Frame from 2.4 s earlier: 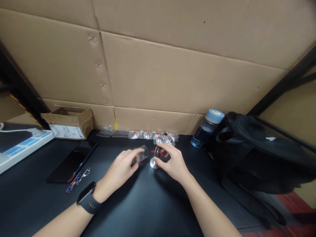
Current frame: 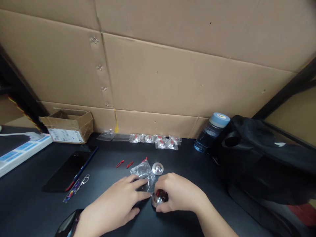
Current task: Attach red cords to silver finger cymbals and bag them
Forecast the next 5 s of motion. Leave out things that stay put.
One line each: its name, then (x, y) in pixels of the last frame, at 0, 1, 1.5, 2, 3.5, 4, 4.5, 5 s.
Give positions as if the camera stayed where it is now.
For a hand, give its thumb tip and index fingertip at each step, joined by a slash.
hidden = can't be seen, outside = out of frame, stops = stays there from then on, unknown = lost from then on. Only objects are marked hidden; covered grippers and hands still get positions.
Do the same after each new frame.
silver finger cymbals with red cord: (158, 198) (155, 195) (151, 184) (151, 183) (149, 186) (153, 187) (151, 186) (151, 181)
left hand: (136, 209)/(153, 198) (140, 203)/(149, 194) (137, 205)/(149, 199) (139, 202)/(148, 201) (139, 202)/(148, 197) (138, 202)/(149, 195) (138, 200)/(149, 189) (137, 199)/(147, 190)
right hand: (159, 213)/(159, 201) (154, 203)/(156, 196) (153, 184)/(151, 185) (155, 185)/(150, 186) (151, 193)/(150, 190) (158, 194)/(156, 191) (154, 194)/(153, 191) (155, 176)/(155, 180)

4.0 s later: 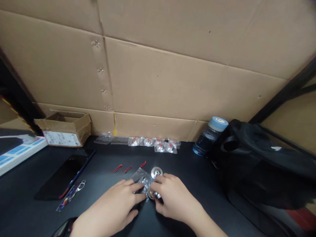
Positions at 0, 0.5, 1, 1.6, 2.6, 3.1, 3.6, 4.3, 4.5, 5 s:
silver finger cymbals with red cord: (153, 193) (150, 192) (150, 186) (147, 186) (144, 178) (147, 175) (140, 176) (147, 171) stops
small clear plastic bag: (142, 181) (141, 179) (140, 178) (140, 174) (134, 172) (135, 168) (136, 167) (143, 173) (145, 183) (146, 173)
left hand: (137, 209)/(148, 201) (136, 208)/(148, 195) (136, 206)/(146, 196) (137, 201)/(145, 197) (141, 201)/(148, 186) (137, 200)/(148, 190) (135, 195)/(145, 186) (137, 198)/(149, 186) (130, 183)/(144, 172) (141, 174)/(140, 176)
right hand: (158, 200)/(155, 197) (153, 200)/(152, 197) (155, 181)/(154, 186) (149, 195)/(146, 192) (149, 181)/(146, 184) (147, 177)/(150, 170) (144, 179)/(142, 174) (147, 178)/(143, 169) (157, 172)/(152, 170) (151, 173)/(150, 175)

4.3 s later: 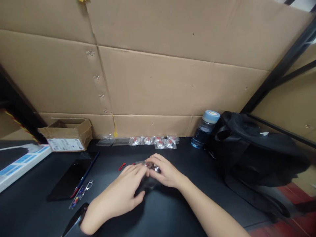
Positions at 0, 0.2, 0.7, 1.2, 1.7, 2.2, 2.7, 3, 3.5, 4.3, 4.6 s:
silver finger cymbals with red cord: (149, 165) (147, 166) (148, 167) (147, 172) (152, 187) (150, 180) (152, 176) (151, 175) (166, 148) stops
small clear plastic bag: (146, 167) (148, 176) (149, 168) (147, 167) (150, 184) (150, 179) (152, 176) (150, 175) (165, 148) stops
left hand: (142, 190)/(152, 179) (134, 178)/(147, 167) (143, 169)/(143, 171) (141, 165)/(139, 154) (142, 174)/(146, 175) (150, 192)/(151, 176) (148, 179)/(151, 178) (149, 177)/(150, 177) (145, 169)/(147, 164) (150, 180)/(157, 169) (151, 178)/(159, 167)
right hand: (149, 171)/(145, 164) (159, 166)/(154, 164) (153, 168)/(152, 169) (154, 166)/(156, 157) (156, 173)/(150, 173) (151, 190)/(151, 176) (153, 185)/(154, 175) (152, 181)/(153, 174) (167, 152)/(166, 144) (163, 176)/(157, 164) (158, 175)/(153, 166)

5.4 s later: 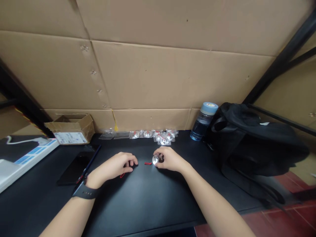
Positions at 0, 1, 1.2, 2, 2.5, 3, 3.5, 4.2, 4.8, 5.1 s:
silver finger cymbal: (156, 159) (151, 153) (149, 153) (146, 156) (146, 157) (145, 157) (147, 160) (142, 167) (145, 168) (145, 168)
short red cord: (122, 175) (144, 157) (144, 155) (146, 156) (146, 157) (145, 156) (148, 160) (146, 165) stops
short red cord: (121, 157) (121, 157) (121, 157) (121, 157) (121, 157) (121, 157) (121, 157) (121, 157) (121, 157) (127, 159)
left hand: (131, 169)/(136, 166) (145, 158)/(143, 161) (146, 158)/(147, 154) (144, 156)/(146, 157) (143, 157)/(145, 158) (143, 155)/(144, 157) (144, 156)/(146, 156) (147, 168)/(149, 169) (124, 152)/(120, 145) (126, 156)/(128, 152)
right hand: (157, 165)/(154, 157) (152, 161)/(151, 149) (150, 160)/(150, 148) (146, 164)/(148, 154) (147, 167)/(148, 159) (148, 157)/(146, 158) (149, 161)/(148, 163) (148, 167)/(148, 168) (158, 165)/(154, 159) (159, 166)/(155, 161)

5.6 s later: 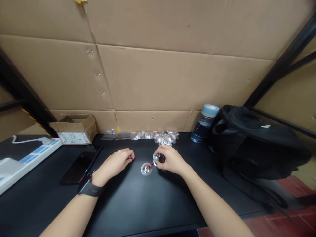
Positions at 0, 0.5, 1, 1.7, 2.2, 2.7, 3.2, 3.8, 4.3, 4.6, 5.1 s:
silver finger cymbal: (157, 158) (153, 156) (150, 159) (146, 158) (146, 156) (146, 156) (147, 157) (147, 163) (142, 161) stops
short red cord: (132, 159) (141, 157) (143, 158) (142, 155) (142, 154) (142, 154) (147, 156) (149, 159) (142, 159) (142, 160) hidden
left hand: (130, 158)/(133, 160) (145, 156)/(145, 155) (147, 159)/(148, 159) (147, 154)/(148, 157) (149, 155)/(149, 158) (147, 155)/(147, 157) (146, 154)/(147, 153) (151, 161)/(152, 162) (143, 160)/(143, 158) (136, 200)/(143, 191) (144, 186)/(148, 179)
right hand: (159, 163)/(155, 157) (155, 163)/(152, 153) (153, 166)/(150, 156) (149, 166)/(148, 155) (148, 164)/(149, 156) (150, 158)/(148, 157) (151, 160)/(150, 162) (150, 159)/(149, 160) (158, 194)/(152, 178) (156, 193)/(149, 182) (151, 187)/(148, 178)

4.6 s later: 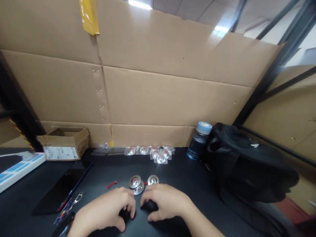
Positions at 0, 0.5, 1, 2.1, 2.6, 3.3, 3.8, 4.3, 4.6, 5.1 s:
silver finger cymbal: (138, 189) (138, 189) (138, 189) (133, 184) (132, 182) (133, 182) (138, 174) (142, 170) (145, 169) (151, 166)
silver finger cymbal: (135, 182) (135, 182) (134, 180) (132, 180) (123, 172) (119, 164) (129, 169) (140, 170) (143, 169) (149, 167)
silver finger cymbal: (154, 180) (154, 180) (151, 182) (157, 181) (159, 179) (163, 176) (163, 176) hidden hidden hidden
short red cord: (141, 191) (141, 191) (141, 191) (141, 191) (141, 191) (131, 179) hidden hidden hidden (155, 168)
short red cord: (135, 180) hidden hidden (132, 177) (122, 168) (118, 160) (128, 166) (136, 168) (138, 169) (145, 167)
left hand: (125, 234)/(134, 221) (135, 213)/(141, 204) (130, 185)/(139, 176) (131, 178)/(133, 179) (123, 167)/(123, 171) (120, 162)/(120, 165) (129, 165)/(128, 167) (137, 170)/(137, 170) (137, 176)/(137, 170) (115, 159)/(117, 153)
right hand: (149, 223)/(141, 208) (145, 216)/(142, 203) (153, 189)/(147, 182) (162, 191)/(154, 181) (148, 188)/(141, 178) (136, 179)/(130, 177) (142, 169)/(140, 173) (142, 170)/(140, 161) (142, 173)/(141, 161) (147, 171)/(147, 160)

